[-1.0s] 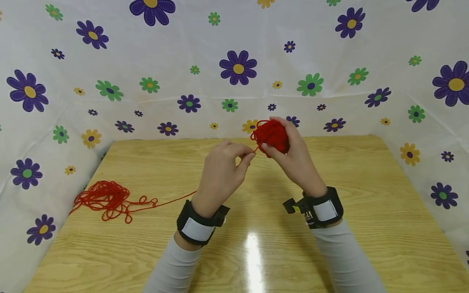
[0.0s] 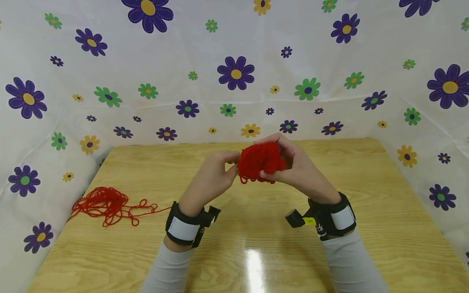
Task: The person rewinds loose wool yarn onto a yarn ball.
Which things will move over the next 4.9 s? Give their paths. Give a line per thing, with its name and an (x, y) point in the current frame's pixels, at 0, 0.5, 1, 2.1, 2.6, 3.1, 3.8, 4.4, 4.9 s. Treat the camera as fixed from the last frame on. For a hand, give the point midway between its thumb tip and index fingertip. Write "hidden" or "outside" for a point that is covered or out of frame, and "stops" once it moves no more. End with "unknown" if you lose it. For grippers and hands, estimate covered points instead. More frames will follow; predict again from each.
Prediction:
red yarn ball: (261, 161) (254, 179) (253, 178) (263, 151) (267, 149) (268, 155) (252, 179) (254, 175) (262, 157)
left hand: (238, 163) (235, 165) (235, 166) (250, 171) (251, 171) (240, 166) (231, 164) (240, 168) (254, 177)
right hand: (250, 159) (242, 178) (240, 176) (253, 146) (260, 143) (259, 148) (242, 176) (242, 171) (251, 155)

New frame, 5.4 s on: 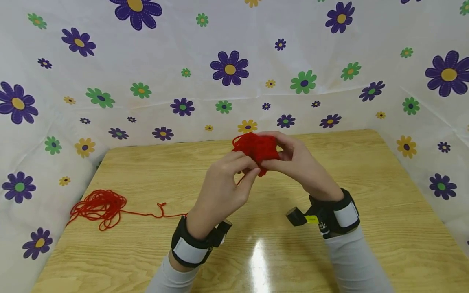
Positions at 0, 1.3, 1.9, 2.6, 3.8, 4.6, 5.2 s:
red yarn ball: (257, 151) (258, 159) (250, 182) (253, 174) (259, 149) (262, 148) (252, 186)
left hand: (250, 171) (232, 163) (228, 161) (233, 166) (242, 169) (241, 170) (231, 166)
right hand: (250, 148) (254, 152) (241, 177) (241, 174) (249, 145) (258, 141) (242, 178)

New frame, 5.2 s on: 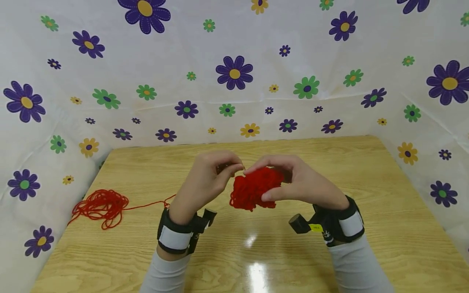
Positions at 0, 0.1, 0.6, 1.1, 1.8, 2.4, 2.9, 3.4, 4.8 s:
red yarn ball: (256, 188) (254, 192) (253, 187) (261, 169) (264, 158) (263, 153) (268, 144) (259, 155) (259, 168)
left hand: (235, 168) (233, 168) (237, 172) (244, 174) (248, 171) (254, 173) (253, 175) (244, 167) (237, 170)
right hand: (246, 180) (242, 184) (242, 186) (248, 173) (255, 156) (259, 149) (264, 138) (257, 150) (248, 169)

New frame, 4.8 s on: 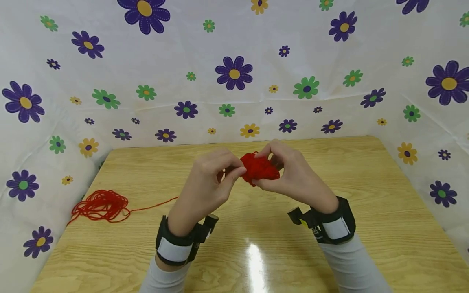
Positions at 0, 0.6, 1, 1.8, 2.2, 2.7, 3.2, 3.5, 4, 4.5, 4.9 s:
red yarn ball: (259, 168) (262, 153) (262, 152) (268, 149) (260, 174) (256, 192) (257, 179) (259, 170) (262, 154) (263, 148) (264, 150)
left hand: (237, 170) (246, 176) (245, 174) (247, 176) (237, 171) (236, 173) (238, 174) (238, 174) (241, 174) (244, 175) (246, 176)
right hand: (248, 170) (252, 150) (254, 149) (267, 145) (257, 165) (247, 186) (245, 177) (247, 169) (252, 152) (259, 143) (262, 144)

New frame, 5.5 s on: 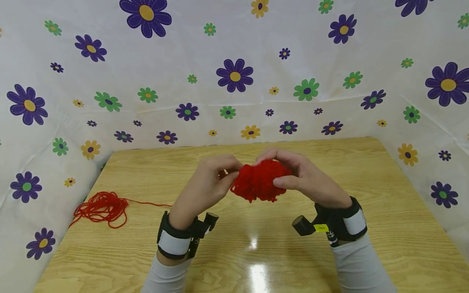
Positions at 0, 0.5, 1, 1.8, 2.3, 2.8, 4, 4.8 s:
red yarn ball: (260, 180) (261, 186) (263, 172) (268, 150) (265, 149) (264, 152) (259, 190) (258, 170)
left hand: (236, 173) (235, 172) (237, 176) (253, 186) (257, 186) (252, 181) (234, 174) (240, 177)
right hand: (255, 169) (250, 179) (251, 170) (260, 147) (267, 144) (265, 150) (249, 186) (246, 171)

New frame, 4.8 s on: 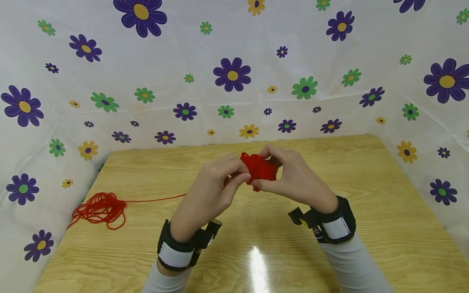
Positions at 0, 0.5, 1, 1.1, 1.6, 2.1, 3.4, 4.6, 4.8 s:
red yarn ball: (259, 170) (259, 160) (263, 153) (265, 152) (274, 146) (256, 169) (260, 183) (263, 158) (266, 155)
left hand: (241, 178) (247, 184) (249, 183) (250, 184) (253, 184) (241, 174) (231, 173) (245, 179) (246, 181)
right hand: (247, 171) (251, 160) (257, 152) (260, 151) (271, 142) (254, 162) (250, 179) (259, 153) (264, 151)

